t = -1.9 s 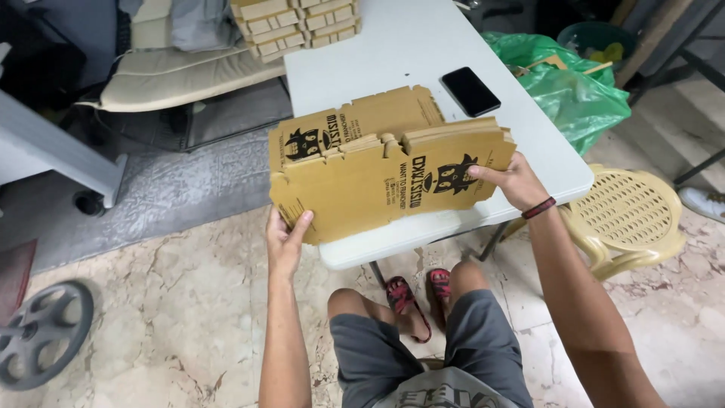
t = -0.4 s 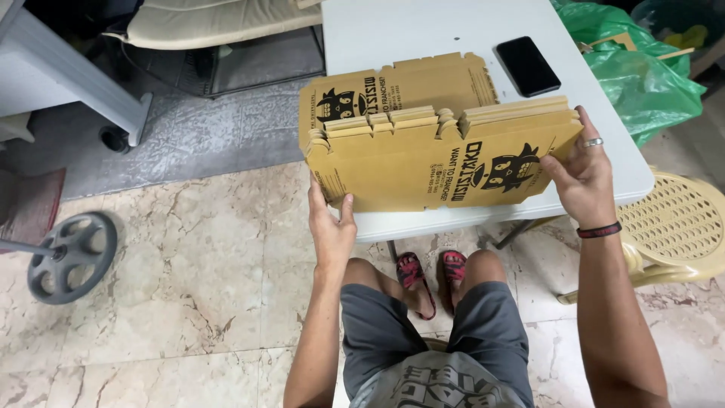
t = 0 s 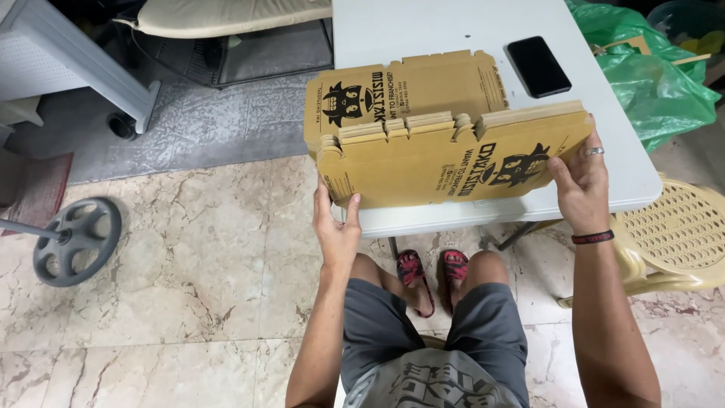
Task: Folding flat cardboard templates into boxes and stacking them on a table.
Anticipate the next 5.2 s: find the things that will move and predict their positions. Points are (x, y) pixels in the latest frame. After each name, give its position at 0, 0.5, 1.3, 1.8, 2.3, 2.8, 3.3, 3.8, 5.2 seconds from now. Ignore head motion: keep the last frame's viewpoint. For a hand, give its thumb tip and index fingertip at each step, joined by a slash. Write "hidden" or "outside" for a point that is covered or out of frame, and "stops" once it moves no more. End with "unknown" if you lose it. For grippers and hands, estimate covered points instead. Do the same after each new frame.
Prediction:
bundle of flat printed cardboard templates: (455, 159) (456, 163) (428, 134) (403, 92) (406, 106) (408, 105) stops
left hand: (357, 198)/(321, 176) (350, 200)/(316, 174) (336, 165)/(329, 141) (317, 92)/(311, 74) (322, 111)/(292, 103) (331, 107)/(316, 124) (335, 165)/(302, 107) (335, 166)/(307, 113) unknown
right hand: (551, 156)/(578, 112) (558, 163)/(581, 152) (539, 110)/(532, 82) (498, 58)/(497, 53) (507, 62)/(514, 92) (486, 87)/(512, 111) (491, 110)/(504, 109) (493, 99)/(503, 111) (367, 159)/(374, 168)

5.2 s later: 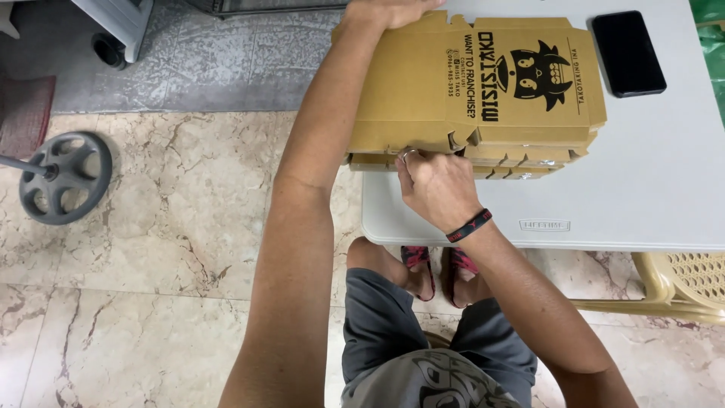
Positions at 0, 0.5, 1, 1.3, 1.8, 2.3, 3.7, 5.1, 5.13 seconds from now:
right hand: (406, 161)/(413, 172) (394, 159)/(400, 161) (493, 179)/(491, 205) (587, 160)/(601, 153) (588, 151)/(598, 148) (579, 154)/(591, 148) outside/(458, 14) (567, 50)/(592, 78) (566, 50)/(592, 79)

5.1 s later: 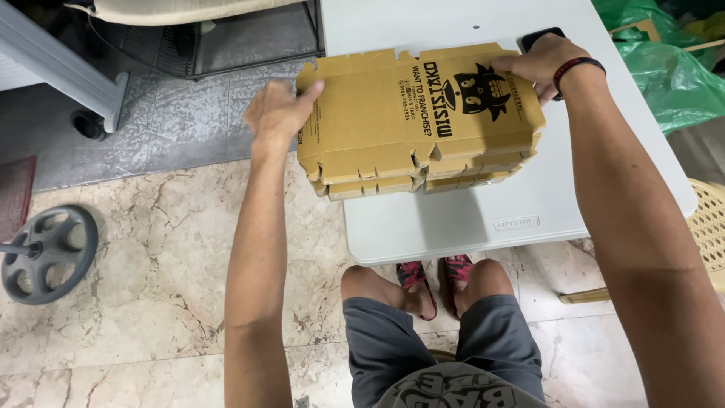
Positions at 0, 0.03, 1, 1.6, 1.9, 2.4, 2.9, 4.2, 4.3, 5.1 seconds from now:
bundle of flat printed cardboard templates: (417, 111) (417, 111) (418, 117) (427, 118) (432, 119) (431, 113) (429, 114) (415, 125) stops
single flat printed cardboard template: hidden hidden hidden hidden hidden hidden hidden (413, 113) (414, 114) (417, 42)
left hand: (324, 84)/(297, 110) (329, 75)/(304, 89) (374, 52)/(361, 56) (515, 39)/(484, 53) (509, 39)/(478, 46) (507, 36)/(477, 8) (394, 36)/(356, 54) (266, 89)/(260, 70) (259, 104)/(254, 87) (273, 174)/(268, 146)
right hand: (494, 66)/(520, 85) (492, 66)/(520, 86) (543, 61)/(548, 59) (518, 149)/(536, 134) (516, 149)/(532, 135) (523, 149)/(546, 130) (393, 180)/(402, 154) (391, 169)/(392, 158) (387, 180)/(378, 142) (451, 40)/(451, 53)

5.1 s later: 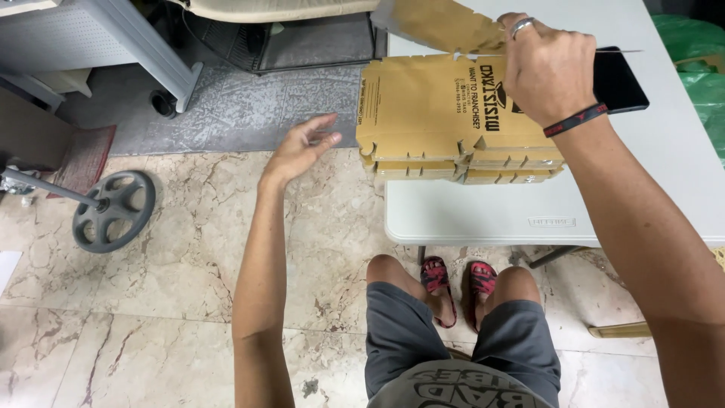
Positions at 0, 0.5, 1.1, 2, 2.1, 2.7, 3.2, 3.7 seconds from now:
single flat printed cardboard template: (487, 32) (473, 107) (464, 113) (457, 114) (455, 115) (461, 111) stops
left hand: (339, 139)/(338, 116) (367, 137)/(359, 114) (384, 145)/(378, 108) (385, 143)/(377, 109) (386, 144)/(378, 108) (383, 144)/(376, 107) (384, 150)/(375, 109) (383, 161)/(376, 110)
right hand: (519, 31)/(517, 43) (426, 161)/(432, 146) (558, 104)/(563, 83) (562, 92)/(567, 82) stops

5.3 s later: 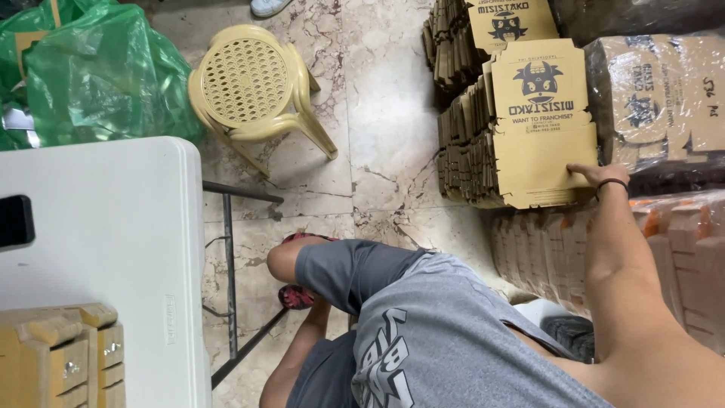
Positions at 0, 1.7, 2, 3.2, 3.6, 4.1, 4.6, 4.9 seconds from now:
bundle of flat printed cardboard templates: (542, 122) (520, 113) (496, 109) (301, 322) (326, 349) stops
right hand: (564, 163)/(612, 171) (556, 153)/(559, 154) (532, 129)/(532, 118) (330, 200)/(318, 213) (318, 278)/(317, 256) (311, 281)/(313, 268) (319, 274)/(312, 252) (321, 272)/(313, 252)

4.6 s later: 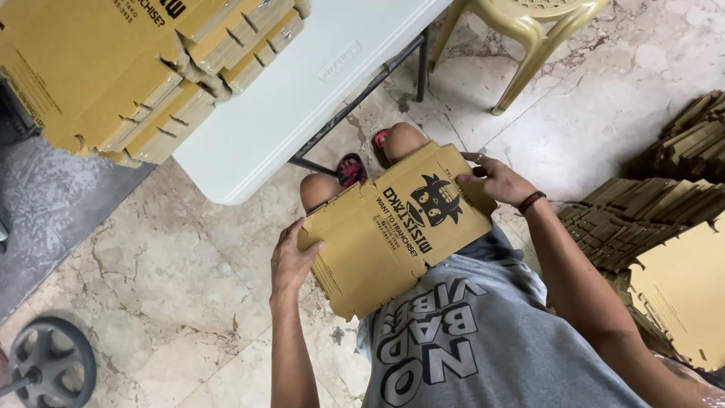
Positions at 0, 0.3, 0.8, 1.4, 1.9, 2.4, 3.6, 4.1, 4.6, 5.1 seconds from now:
bundle of flat printed cardboard templates: (397, 229) (398, 229) (400, 225) (400, 227) (402, 228) hidden (402, 224) (386, 221) (411, 226) (410, 225)
single flat printed cardboard template: hidden hidden hidden (392, 228) (395, 229) (416, 195) hidden (693, 293) stops
left hand: (320, 242)/(302, 217) (324, 239)/(305, 214) (327, 237)/(316, 207) (331, 232)/(317, 216) (332, 234)/(318, 222) (335, 226)/(340, 214) (318, 253)/(324, 246) (315, 272)/(299, 267) (335, 273)/(302, 244) (335, 269)/(317, 242)
right hand: (457, 178)/(462, 158) (459, 179)/(464, 159) (461, 178)/(465, 158) (464, 180)/(467, 160) (462, 181)/(466, 161) (567, 177)/(537, 162) unknown

